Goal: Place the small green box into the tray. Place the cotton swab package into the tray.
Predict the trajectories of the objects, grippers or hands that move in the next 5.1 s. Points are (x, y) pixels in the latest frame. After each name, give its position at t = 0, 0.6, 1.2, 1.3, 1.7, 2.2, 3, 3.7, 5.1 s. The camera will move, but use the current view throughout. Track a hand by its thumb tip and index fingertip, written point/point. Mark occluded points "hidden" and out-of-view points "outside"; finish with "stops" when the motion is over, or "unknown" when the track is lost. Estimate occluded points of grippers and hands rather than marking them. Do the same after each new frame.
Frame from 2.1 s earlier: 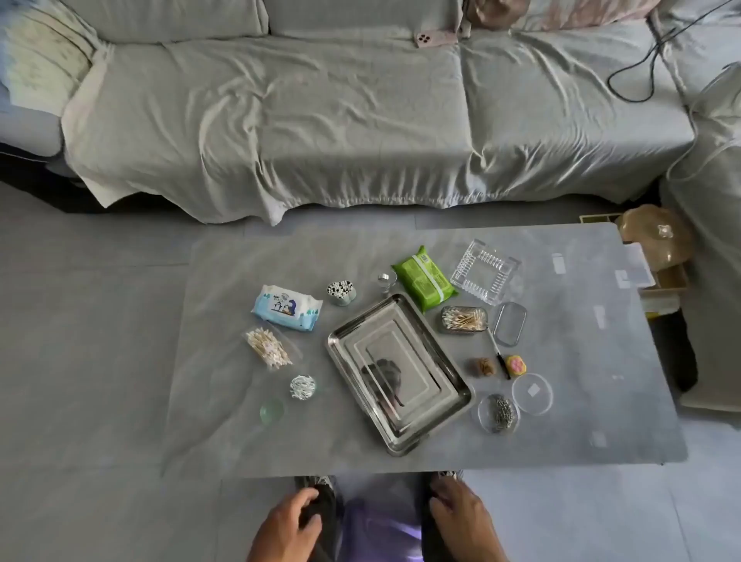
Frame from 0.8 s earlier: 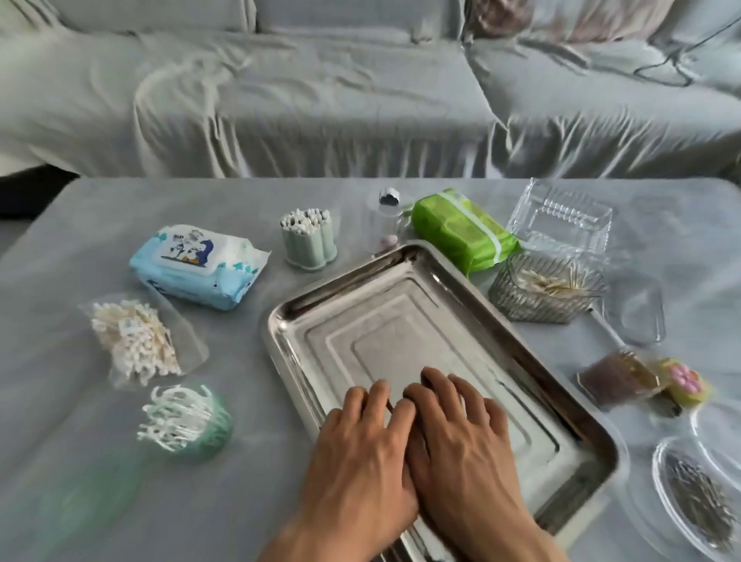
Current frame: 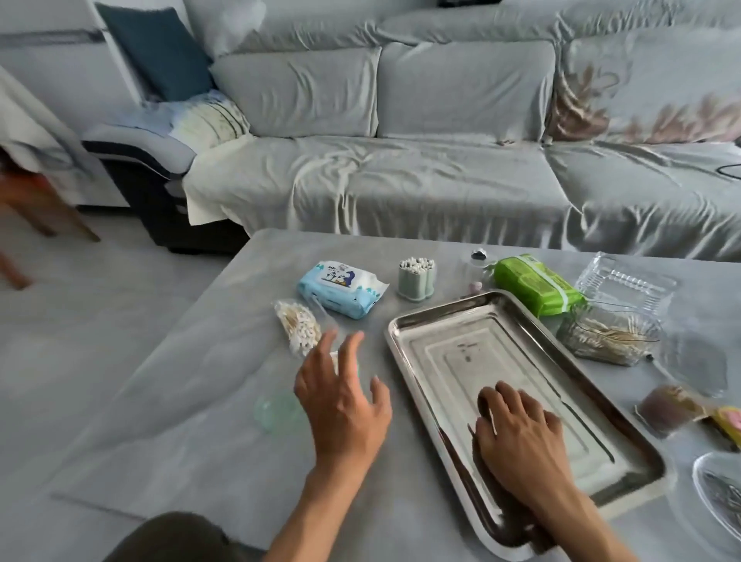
small green floss pick box: (335, 362) (335, 362) (319, 382) (321, 383) (324, 385) (328, 386) (339, 373) (390, 374) (426, 339)
translucent green lid: (278, 411) (285, 403) (340, 359) (343, 365) (347, 362) (333, 359) (363, 368) (417, 362) (431, 319)
left hand: (372, 386)/(349, 342) (299, 409)/(285, 378) (362, 389)/(331, 340) (368, 393)/(339, 348) (351, 387)/(329, 331) (350, 400)/(324, 363) (353, 378)/(337, 355) (385, 378)/(378, 350) (384, 391)/(391, 366)
right hand: (483, 421)/(484, 405) (325, 406)/(351, 345) (342, 350)/(339, 339) (342, 352)/(340, 347) (321, 380)/(345, 334) (309, 377)/(332, 336) (361, 351)/(346, 356) (386, 369)/(408, 343) (413, 349)/(425, 307)

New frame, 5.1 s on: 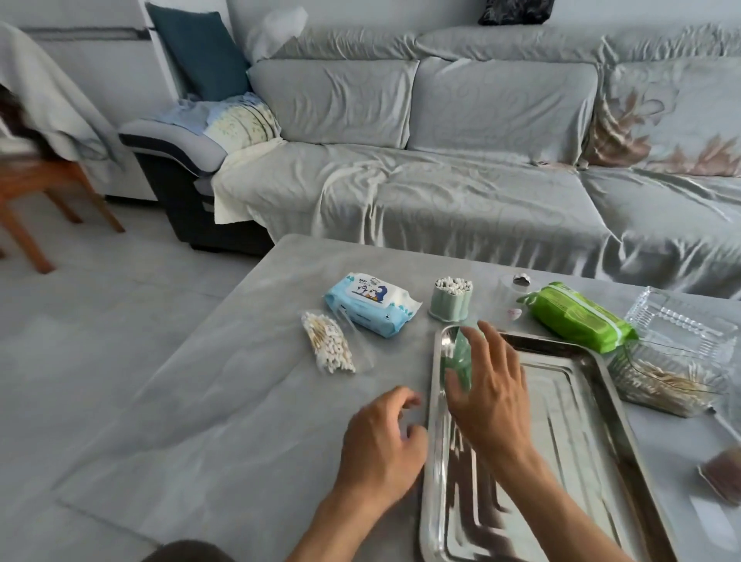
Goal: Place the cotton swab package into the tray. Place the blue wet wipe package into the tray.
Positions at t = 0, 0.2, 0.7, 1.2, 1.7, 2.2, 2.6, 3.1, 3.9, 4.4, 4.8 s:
small green floss pick box: (457, 363) (465, 348) stops
clear bag of cotton swabs: (333, 342) (333, 342) (331, 342) (435, 369) (455, 437) (482, 429) (466, 421) (467, 404) stops
blue wet wipe package: (372, 304) (372, 304) (372, 304) (372, 304) (372, 304) (372, 304) (372, 304) (372, 304) (369, 290) (595, 361) (546, 365)
left hand: (419, 420)/(425, 392) (343, 383)/(342, 333) (338, 359)/(338, 361) (435, 412)/(423, 381) (436, 420)/(419, 393) (479, 482)/(485, 429) (486, 483)/(477, 411) (408, 334)/(395, 305) (352, 300)/(347, 312) (611, 432)/(606, 430) (513, 447)/(499, 405)
right hand: (447, 374)/(463, 330) (391, 389)/(389, 357) (373, 381)/(381, 360) (461, 365)/(451, 387) (491, 411)/(475, 425) (519, 422)/(522, 394) (474, 420)/(461, 395) (493, 335)/(485, 317) (464, 365)/(456, 351) (574, 369)/(600, 363) (568, 357)/(568, 360)

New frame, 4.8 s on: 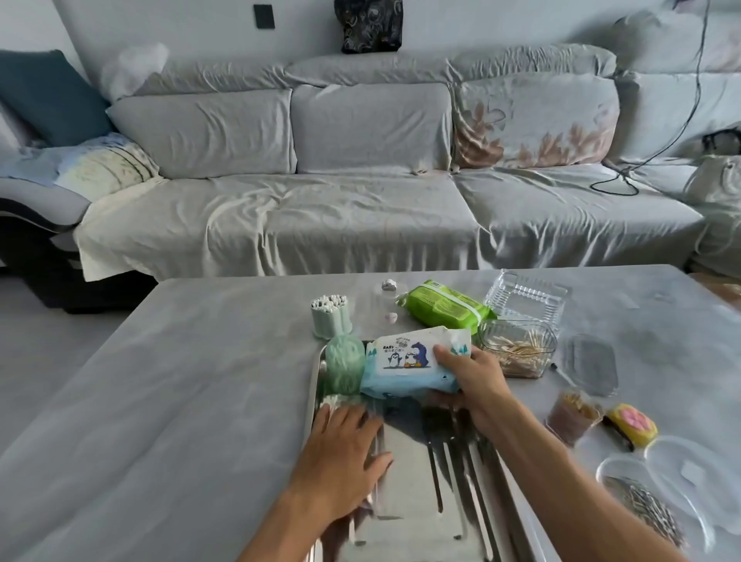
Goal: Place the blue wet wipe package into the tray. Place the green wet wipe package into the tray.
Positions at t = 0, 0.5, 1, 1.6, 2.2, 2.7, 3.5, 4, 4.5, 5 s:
blue wet wipe package: (415, 363) (400, 366) (410, 361) stops
green wet wipe package: (446, 307) (446, 307) (446, 307) (433, 303) (436, 305) (438, 302) (441, 309) (445, 304) (466, 303) (429, 457)
left hand: (393, 450)/(383, 410) (384, 447)/(380, 414) (414, 418)/(398, 359) (417, 437)/(396, 373) (413, 415)/(393, 368) (421, 405)/(400, 355) (419, 404)/(406, 347) (418, 410)/(406, 349) (422, 378)/(410, 352) (408, 453)/(398, 436)
right hand: (432, 351)/(436, 353) (434, 366)/(434, 347) (455, 315)/(450, 302) (461, 317)/(456, 318) (465, 324)/(459, 323) (468, 292)/(465, 293) (472, 335)/(457, 307) (467, 317)/(466, 324) (509, 290)/(517, 298) (463, 449)/(461, 437)

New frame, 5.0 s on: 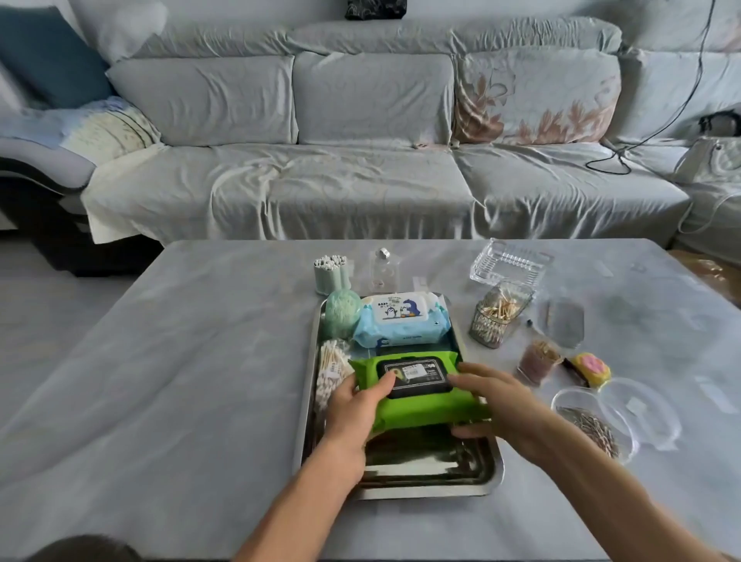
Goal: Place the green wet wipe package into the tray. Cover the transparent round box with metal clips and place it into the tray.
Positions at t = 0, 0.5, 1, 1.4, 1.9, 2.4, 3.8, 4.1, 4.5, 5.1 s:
green wet wipe package: (418, 390) (405, 361) stops
transparent round box of metal clips: (594, 428) (594, 428) (594, 428) (594, 428) (563, 425) (551, 426) (540, 402) (432, 418) (381, 426) (375, 430)
transparent round lid: (639, 409) (639, 409) (639, 409) (639, 409) (669, 414) (612, 426) (578, 402) (463, 409) (414, 419) (402, 425)
left hand: (400, 382)/(392, 371) (384, 390)/(380, 346) (408, 402)/(400, 363) (542, 431)/(546, 397) (549, 441)/(550, 426) (578, 468)/(540, 382) (569, 437)/(539, 364) (443, 391)/(431, 357) (392, 376)/(403, 373) (374, 395)/(382, 379)
right hand: (447, 380)/(447, 374) (448, 373)/(436, 358) (458, 387)/(447, 367) (649, 409)/(638, 389) (663, 395)/(661, 400) (601, 437)/(608, 396) (567, 435)/(568, 355) (450, 423)/(451, 349) (389, 462)/(399, 365) (383, 440)/(399, 375)

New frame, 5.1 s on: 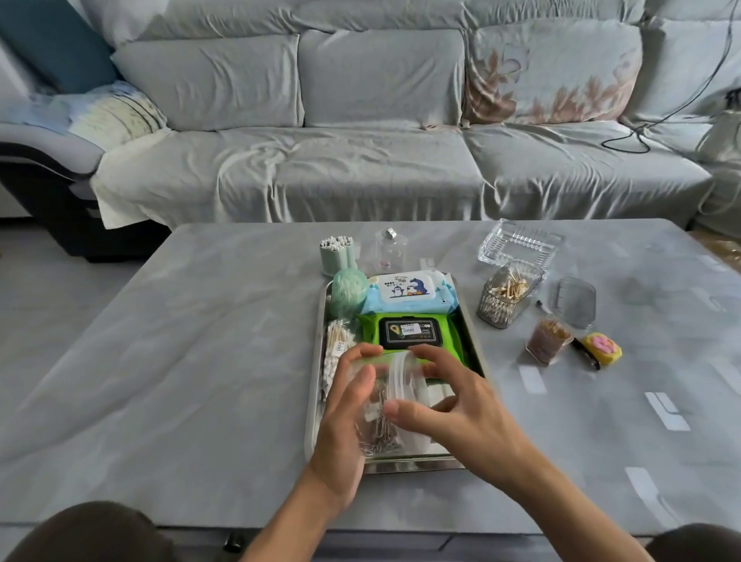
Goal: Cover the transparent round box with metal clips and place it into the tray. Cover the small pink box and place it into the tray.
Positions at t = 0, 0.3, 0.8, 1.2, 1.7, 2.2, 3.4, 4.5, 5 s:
transparent round box of metal clips: (380, 406) (435, 396) (438, 402) (443, 413) stops
transparent round lid: (406, 400) (442, 382) (439, 388) (444, 396) stops
small pink toothpick box: (548, 341) (548, 341) (548, 341) (548, 341) (560, 342) (556, 341) (366, 379) (375, 379) (382, 382)
yellow lid with pink flower: (602, 349) (602, 349) (602, 349) (602, 349) (605, 359) (609, 368) (394, 366) (405, 355) (413, 355)
left hand: (379, 369)/(387, 356) (354, 361)/(368, 359) (370, 404)/(372, 388) (470, 372)/(476, 351) (560, 367)/(564, 313) (576, 354)/(552, 314) (402, 400)/(374, 347) (413, 399)/(390, 343) (419, 396)/(397, 341)
right hand: (386, 412)/(404, 350) (414, 398)/(448, 353) (406, 411)/(433, 353) (581, 355)/(585, 344) (594, 369)/(588, 342) (595, 378)/(604, 363) (397, 374)/(401, 347) (399, 371)/(408, 350) (407, 370)/(417, 345)

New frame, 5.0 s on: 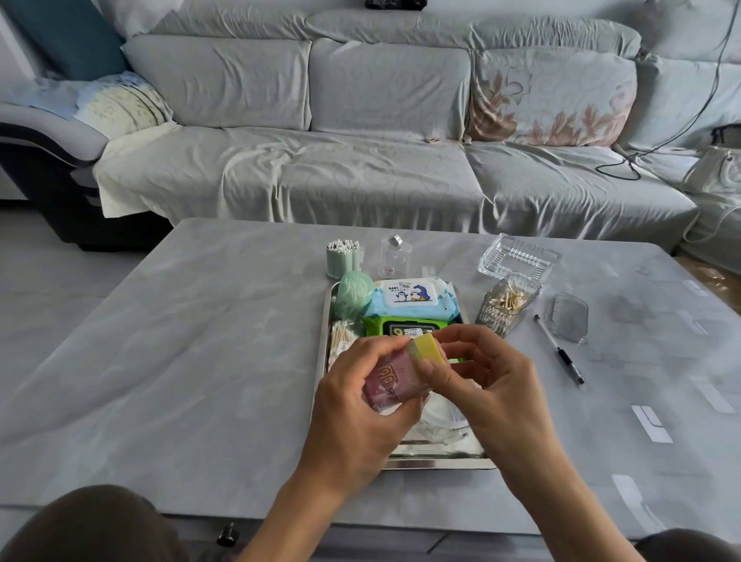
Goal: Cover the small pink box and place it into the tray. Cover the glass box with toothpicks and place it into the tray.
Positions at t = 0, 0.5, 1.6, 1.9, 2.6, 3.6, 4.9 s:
small pink toothpick box: (394, 379) (392, 383) (388, 395) (386, 412) (381, 389) (389, 452) (398, 403)
yellow lid with pink flower: (428, 353) (429, 357) (428, 369) (415, 375) (423, 373) (391, 417) (406, 376)
left hand: (429, 394)/(411, 340) (436, 407)/(409, 347) (426, 395)/(423, 357) (402, 375)/(406, 364) (418, 400)/(407, 360) (394, 489)/(392, 397) (395, 419)/(392, 370)
right hand: (421, 367)/(430, 345) (423, 377)/(428, 351) (421, 388)/(428, 373) (423, 408)/(425, 377) (429, 402)/(418, 358) (389, 485)/(388, 412) (506, 324)/(509, 321)

